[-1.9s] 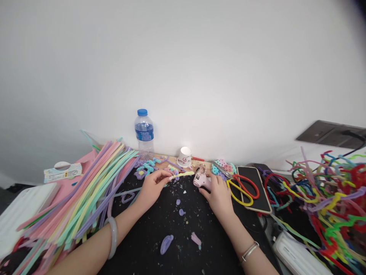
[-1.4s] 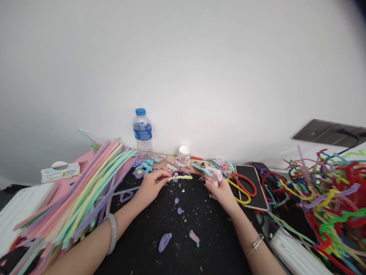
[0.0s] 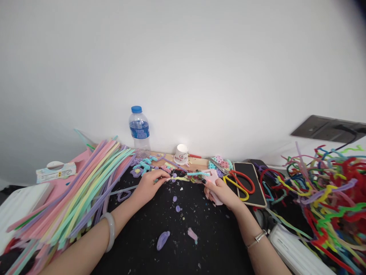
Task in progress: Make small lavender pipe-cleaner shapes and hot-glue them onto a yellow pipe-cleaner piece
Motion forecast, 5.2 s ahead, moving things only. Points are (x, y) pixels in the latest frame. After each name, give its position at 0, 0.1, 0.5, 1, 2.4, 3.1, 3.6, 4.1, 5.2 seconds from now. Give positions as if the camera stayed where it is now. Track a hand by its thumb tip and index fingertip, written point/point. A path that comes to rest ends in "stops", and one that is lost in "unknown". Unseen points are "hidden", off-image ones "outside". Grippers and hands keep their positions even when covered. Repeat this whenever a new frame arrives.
yellow pipe-cleaner piece: (179, 178) (179, 178) (179, 178) (178, 177) (174, 169) (180, 179) (183, 185) stops
small lavender pipe-cleaner coil: (174, 199) (174, 199) (174, 199) (174, 199) hidden (186, 185) (191, 182) stops
left hand: (168, 177)/(170, 179) (168, 177)/(170, 179) (167, 177)/(170, 180) (166, 176)/(169, 179) (164, 172)/(166, 172) (168, 178)/(171, 180) (171, 182)/(173, 185) stops
right hand: (204, 181)/(208, 194) (204, 181)/(208, 195) (203, 181)/(208, 195) (203, 181)/(207, 193) (179, 199)/(172, 200) (190, 187)/(188, 185) (197, 183)/(191, 182) (195, 184)/(191, 183) (194, 184)/(192, 185)

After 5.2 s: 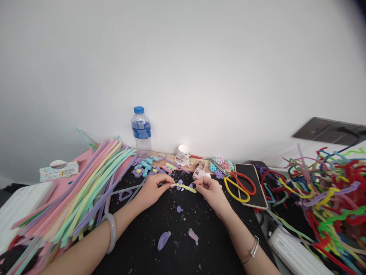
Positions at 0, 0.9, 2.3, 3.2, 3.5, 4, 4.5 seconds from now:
yellow pipe-cleaner piece: (184, 186) (184, 189) (185, 191) (185, 191) (184, 191) (185, 186) (176, 169)
left hand: (172, 183)/(174, 186) (173, 185)/(174, 187) (174, 185)/(174, 186) (174, 184)/(174, 186) (174, 184)/(174, 186) (173, 182)/(173, 184) (167, 173)/(166, 174)
right hand: (195, 185)/(193, 186) (195, 185)/(195, 190) (194, 188)/(196, 195) (194, 188)/(196, 196) (194, 188)/(196, 196) (200, 180)/(202, 187) (206, 182)/(207, 172)

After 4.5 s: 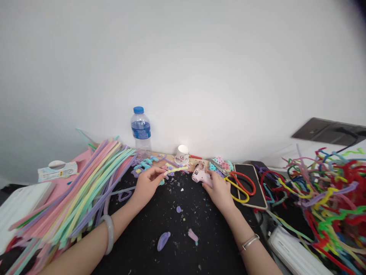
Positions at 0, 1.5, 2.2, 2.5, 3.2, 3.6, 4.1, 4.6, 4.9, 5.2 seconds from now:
pink hot glue gun: (203, 177) (207, 184) (207, 184) (207, 184) (206, 184) (207, 181) (199, 179) (204, 181) stops
small lavender pipe-cleaner coil: (178, 209) (178, 209) (178, 209) (178, 209) (178, 209) (178, 209) (178, 209) (179, 205) (184, 193) (187, 184)
left hand: (167, 173)/(166, 174) (168, 173)/(168, 174) (168, 174)/(168, 174) (168, 174)/(168, 174) (168, 174)/(168, 174) (166, 173)/(166, 173) (166, 172)/(164, 172) (167, 173)/(166, 173) (170, 176)/(169, 177) (171, 179)/(171, 180)
right hand: (206, 183)/(207, 172) (199, 188)/(199, 187) (199, 187)/(200, 189) (199, 188)/(199, 188) (199, 187)/(201, 190) (203, 184)/(203, 181) (199, 185)/(199, 172) (182, 207)/(180, 205) (185, 195)/(186, 192) (189, 189)/(187, 184)

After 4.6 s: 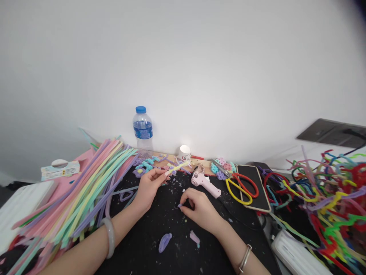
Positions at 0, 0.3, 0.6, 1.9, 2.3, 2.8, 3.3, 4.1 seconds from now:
yellow pipe-cleaner piece: (178, 167) (181, 172) (183, 175) stops
small lavender pipe-cleaner coil: (180, 206) (185, 194) (189, 185) (191, 186) (187, 198) (183, 205) (186, 195) (189, 188)
left hand: (169, 173)/(168, 173) (172, 177)/(171, 178) (173, 179)/(172, 180) stops
right hand: (184, 208)/(181, 206) (187, 196)/(188, 193) (191, 190)/(189, 185) (191, 189)/(192, 192) (189, 204)/(189, 205) (188, 209)/(185, 203) (187, 198)/(185, 194) (189, 193)/(188, 187)

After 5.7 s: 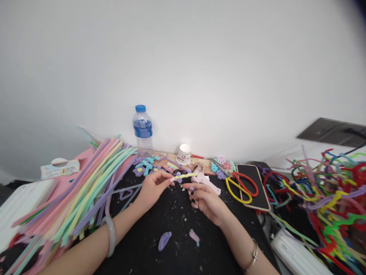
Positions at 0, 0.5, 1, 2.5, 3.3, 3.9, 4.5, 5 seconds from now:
right hand: (192, 195)/(184, 186) (192, 186)/(186, 186) (190, 198)/(185, 187) (187, 193)/(187, 189) (191, 189)/(191, 180) (194, 184)/(202, 182) stops

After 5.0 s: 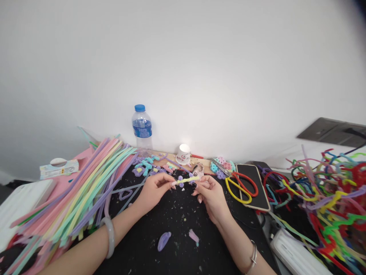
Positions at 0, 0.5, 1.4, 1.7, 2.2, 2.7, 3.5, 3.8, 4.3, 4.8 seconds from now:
small lavender pipe-cleaner coil: (190, 175) (191, 176) (189, 174) (192, 178) (193, 181) stops
small lavender pipe-cleaner coil: (191, 183) (191, 183) (189, 181) (191, 185) (191, 188) stops
right hand: (194, 184)/(202, 182) (194, 184)/(202, 182) (192, 187)/(197, 177) (193, 191)/(191, 174) (193, 190)/(189, 179) (191, 187)/(190, 178) (191, 189)/(190, 178) (192, 189)/(191, 179) (192, 188)/(191, 182) (192, 188)/(192, 182)

